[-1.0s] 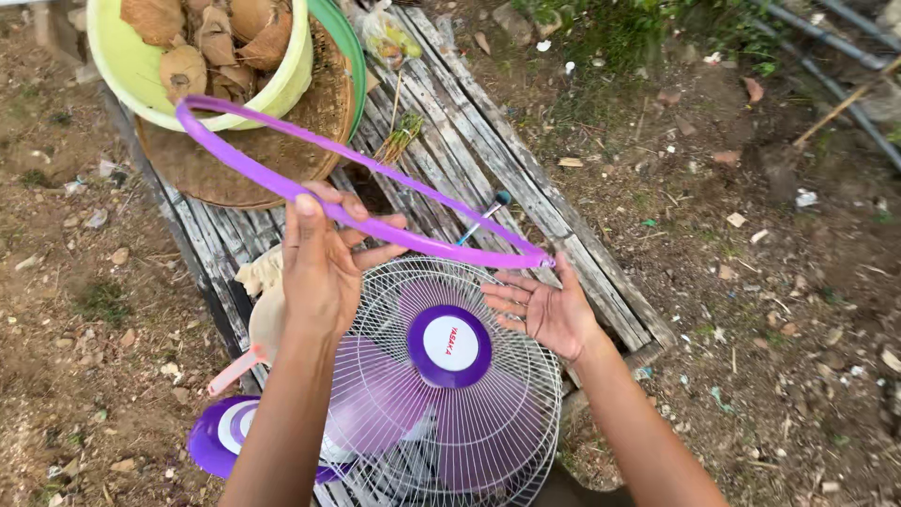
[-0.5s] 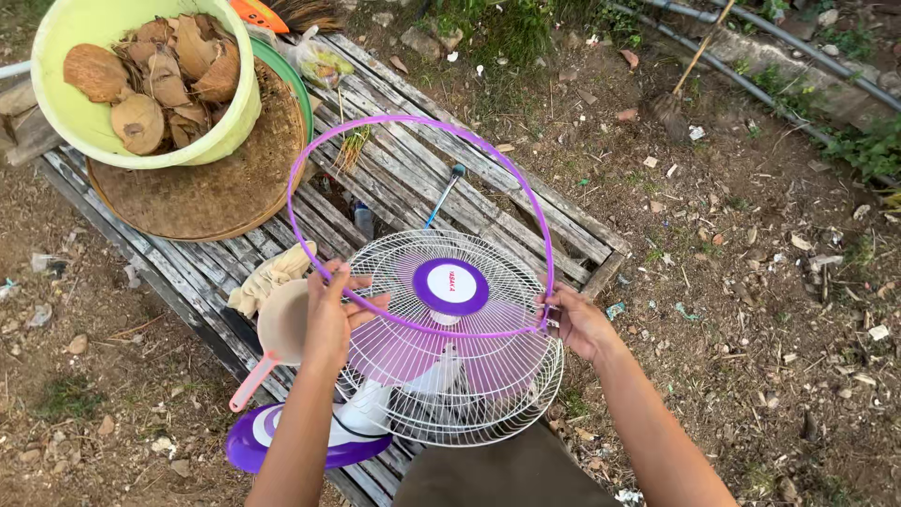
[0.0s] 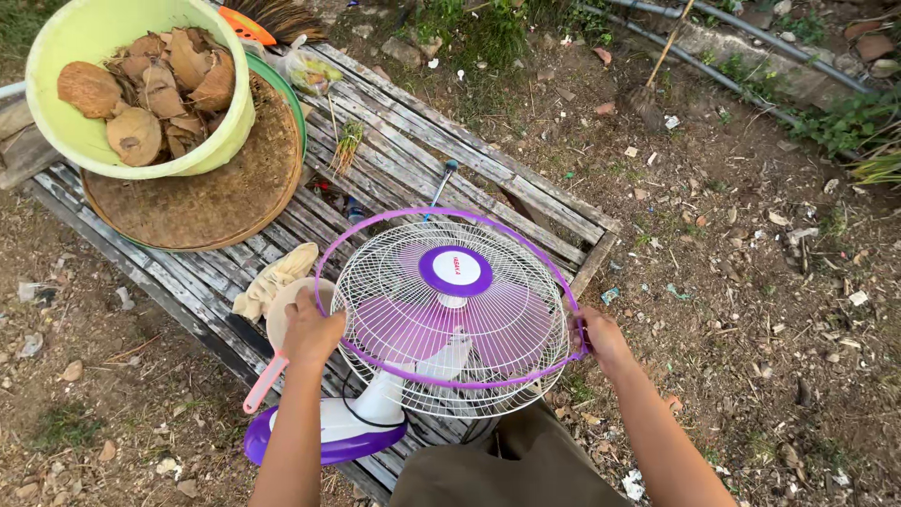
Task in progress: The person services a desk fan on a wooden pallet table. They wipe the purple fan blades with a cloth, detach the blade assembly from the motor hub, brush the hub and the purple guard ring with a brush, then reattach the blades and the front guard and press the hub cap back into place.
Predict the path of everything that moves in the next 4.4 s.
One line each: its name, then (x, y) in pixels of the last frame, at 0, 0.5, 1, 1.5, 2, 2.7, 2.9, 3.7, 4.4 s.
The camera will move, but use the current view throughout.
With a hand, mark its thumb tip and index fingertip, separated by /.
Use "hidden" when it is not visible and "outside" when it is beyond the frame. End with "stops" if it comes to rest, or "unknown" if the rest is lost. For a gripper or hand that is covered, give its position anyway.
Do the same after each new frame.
purple guard ring: (449, 299) (457, 309) (452, 318) (459, 327) (457, 326) (448, 343) (445, 352) (449, 367) (451, 368)
white wire front fan guard: (450, 299) (450, 299) (451, 295) (459, 306) (457, 307) (455, 309) (454, 315) (455, 321) (455, 323)
left hand: (341, 313)/(306, 291) (334, 295)/(328, 285) (352, 274)/(326, 275) (371, 271)/(342, 278) (339, 276)/(337, 279) (329, 298)/(331, 291) (323, 295)/(327, 291) (343, 283)/(336, 288) (350, 277)/(346, 281)
right hand: (578, 316)/(565, 310) (578, 323)/(573, 319) (560, 312)/(560, 325) (569, 313)/(567, 322) (572, 312)/(565, 322) (555, 289)/(549, 287) (553, 293)/(547, 294) stops

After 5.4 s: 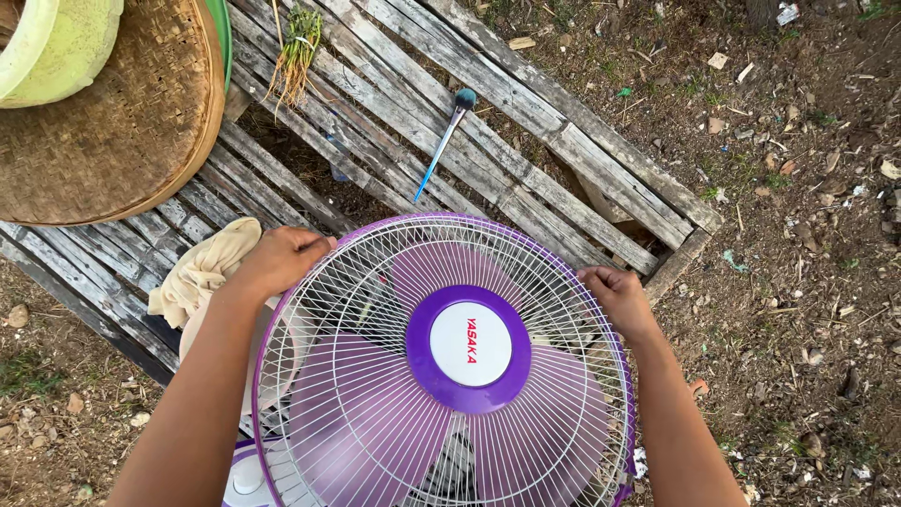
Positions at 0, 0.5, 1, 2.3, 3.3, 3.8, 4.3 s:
purple guard ring: (443, 384) (440, 389) (440, 392) (444, 397) (430, 394) (430, 396) (439, 362)
white wire front fan guard: (453, 375) (452, 382) (451, 385) (458, 393) (436, 388) (437, 380) (443, 348)
left hand: (331, 245)/(327, 248) (343, 238)/(330, 250) (346, 238)/(342, 242) (350, 243)/(353, 245) (359, 230)/(353, 237) (330, 240)/(335, 239) (265, 305)/(267, 294)
right hand: (583, 277)/(576, 276) (579, 272)/(571, 274) (574, 272)/(566, 271) (570, 277)/(564, 285) (575, 299)/(562, 291) (610, 337)/(596, 333) (618, 369)/(601, 358)

